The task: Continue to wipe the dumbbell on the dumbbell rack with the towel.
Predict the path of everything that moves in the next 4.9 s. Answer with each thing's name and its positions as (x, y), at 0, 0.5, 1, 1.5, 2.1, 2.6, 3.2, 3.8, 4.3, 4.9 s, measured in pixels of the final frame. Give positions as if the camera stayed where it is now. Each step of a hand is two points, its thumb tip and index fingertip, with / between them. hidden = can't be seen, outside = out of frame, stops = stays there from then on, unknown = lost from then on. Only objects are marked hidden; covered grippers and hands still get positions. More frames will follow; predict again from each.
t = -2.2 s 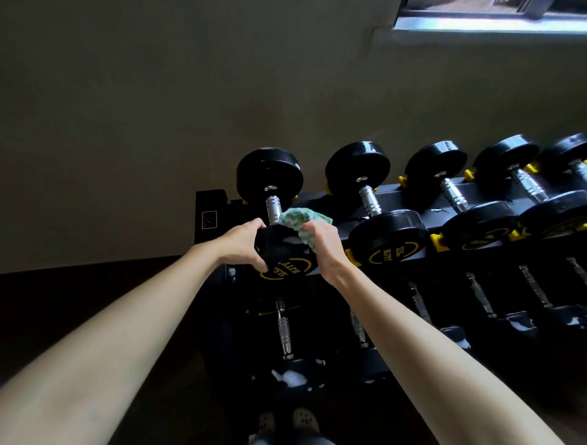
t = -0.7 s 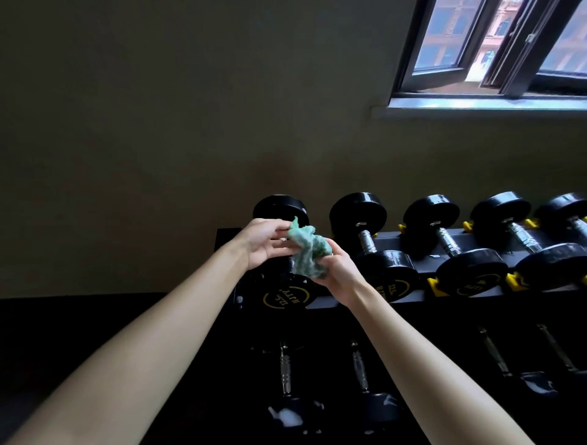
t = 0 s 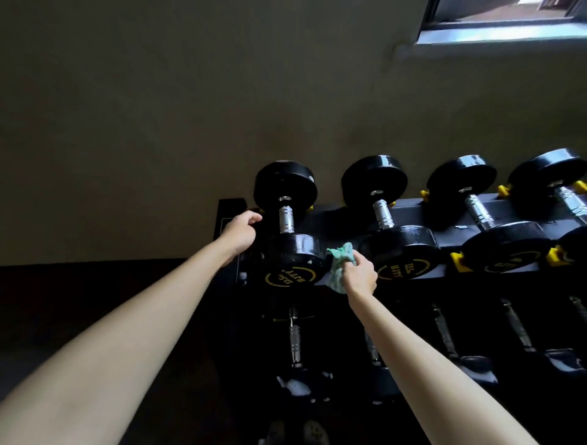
green and white patterned towel: (338, 266) (326, 270) (283, 250) (226, 293) (232, 235) (244, 247) (258, 241) (244, 258) (239, 242) (297, 186)
left hand: (243, 234)/(261, 218) (234, 255)/(259, 246) (209, 254)/(211, 235) (188, 260)/(198, 243) (229, 228)/(231, 220) (242, 245)/(238, 238) (257, 239)/(262, 240) (243, 263)/(249, 255) (219, 232)/(234, 231) (290, 187)/(291, 172)
right hand: (351, 267)/(342, 253) (333, 270)/(334, 255) (275, 265)/(270, 249) (229, 291)/(230, 289) (241, 223)/(240, 220) (273, 270)/(268, 234) (281, 269)/(273, 234) (273, 269)/(266, 232) (282, 256)/(263, 228) (303, 179)/(298, 182)

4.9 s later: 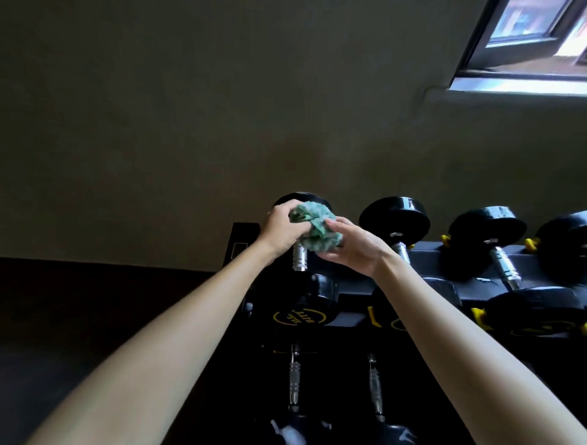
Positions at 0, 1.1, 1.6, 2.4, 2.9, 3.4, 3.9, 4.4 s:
green and white patterned towel: (316, 226) (338, 225) (320, 191) (288, 199) (312, 205) (333, 217) (337, 222) (358, 209)
left hand: (310, 226)/(312, 210) (286, 231)/(276, 209) (286, 231)/(275, 211) (261, 213)/(267, 202) (258, 219)/(261, 209) (279, 206)/(287, 194) (324, 214)/(327, 204) (343, 223)/(345, 210)
right hand: (323, 219)/(318, 222) (340, 227)/(332, 216) (325, 198)/(322, 192) (305, 205)/(288, 203) (319, 227)/(314, 226) (342, 211)/(331, 203) (341, 205)/(334, 217) (355, 218)/(352, 200)

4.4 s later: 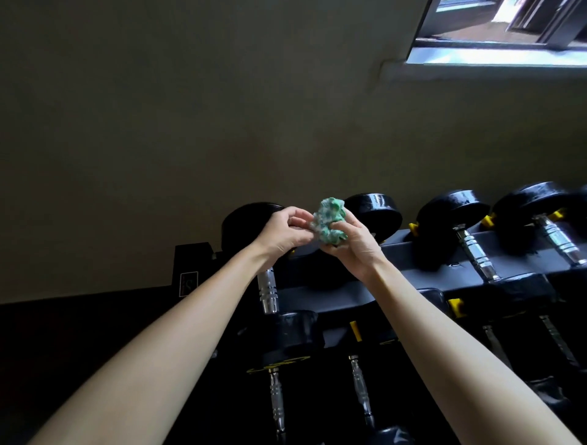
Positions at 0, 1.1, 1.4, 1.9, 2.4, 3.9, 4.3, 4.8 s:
green and white patterned towel: (329, 221) (253, 212) (260, 231) (271, 262) (281, 245) (270, 255) (276, 272) (282, 302)
left hand: (314, 241)/(315, 225) (188, 227)/(198, 209) (171, 236)/(177, 221) (196, 247)/(204, 230) (269, 250)/(266, 241) (232, 263)/(238, 272) (237, 268)/(252, 268) (233, 311)/(247, 322)
right hand: (326, 231)/(321, 210) (252, 209)/(258, 204) (214, 220)/(217, 210) (278, 256)/(260, 242) (285, 243)/(271, 230) (285, 260)/(277, 245) (290, 280)/(274, 267) (302, 300)/(280, 313)

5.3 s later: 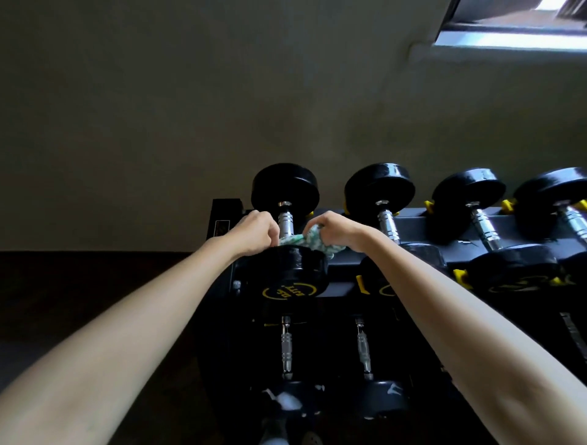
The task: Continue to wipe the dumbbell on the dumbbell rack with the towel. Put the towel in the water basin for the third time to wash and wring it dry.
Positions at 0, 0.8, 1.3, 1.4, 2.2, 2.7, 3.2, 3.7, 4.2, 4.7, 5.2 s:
green and white patterned towel: (315, 240) (538, 353) hidden hidden hidden hidden outside outside outside outside outside
left hand: (256, 238)/(276, 249) (515, 293)/(522, 298) unknown
right hand: (329, 231)/(299, 237) (562, 376)/(548, 341) unknown

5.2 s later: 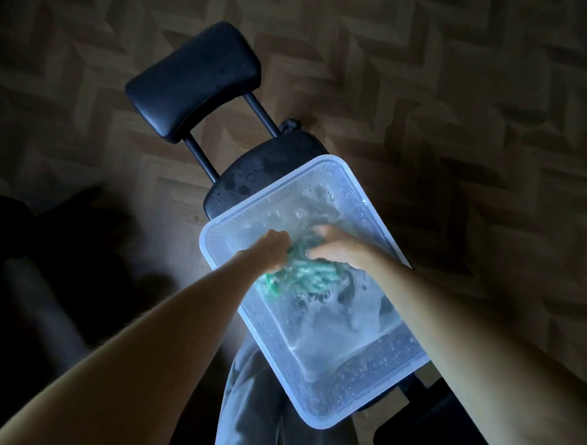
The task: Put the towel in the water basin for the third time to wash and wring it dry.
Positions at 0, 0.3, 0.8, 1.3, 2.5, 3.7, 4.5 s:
green and white patterned towel: (301, 270) (299, 259) (304, 258) (305, 285) (317, 291) (325, 297) (317, 263)
left hand: (281, 250)/(279, 246) (276, 235)/(280, 221) (279, 263)/(286, 248) (283, 279)/(286, 267) (290, 293)/(300, 281) (309, 293)/(317, 254) (308, 285)/(318, 267)
right hand: (316, 255)/(302, 237) (318, 234)/(311, 227) (309, 268)/(311, 254) (324, 274)/(323, 285) (342, 295)/(337, 287) (328, 282)/(316, 267) (292, 309)/(312, 225)

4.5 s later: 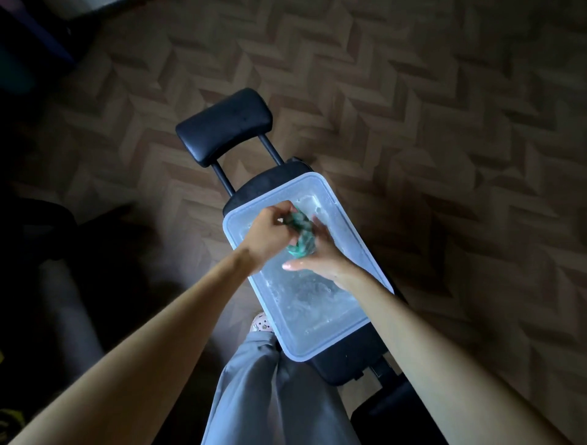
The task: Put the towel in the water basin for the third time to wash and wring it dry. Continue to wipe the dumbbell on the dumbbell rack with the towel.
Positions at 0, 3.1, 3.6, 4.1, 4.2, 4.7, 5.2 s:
green and white patterned towel: (300, 234) (310, 252) (309, 240) (308, 230) (321, 230) (143, 170) hidden
left hand: (292, 242)/(298, 228) (312, 230)/(320, 225) (300, 240)/(302, 238) (291, 240)/(295, 210) (287, 251)/(272, 208) (116, 178)/(128, 153) unknown
right hand: (283, 267)/(300, 217) (303, 272)/(315, 253) (310, 238)/(305, 243) (320, 243)/(320, 235) (325, 255)/(327, 234) (165, 211)/(163, 168) unknown

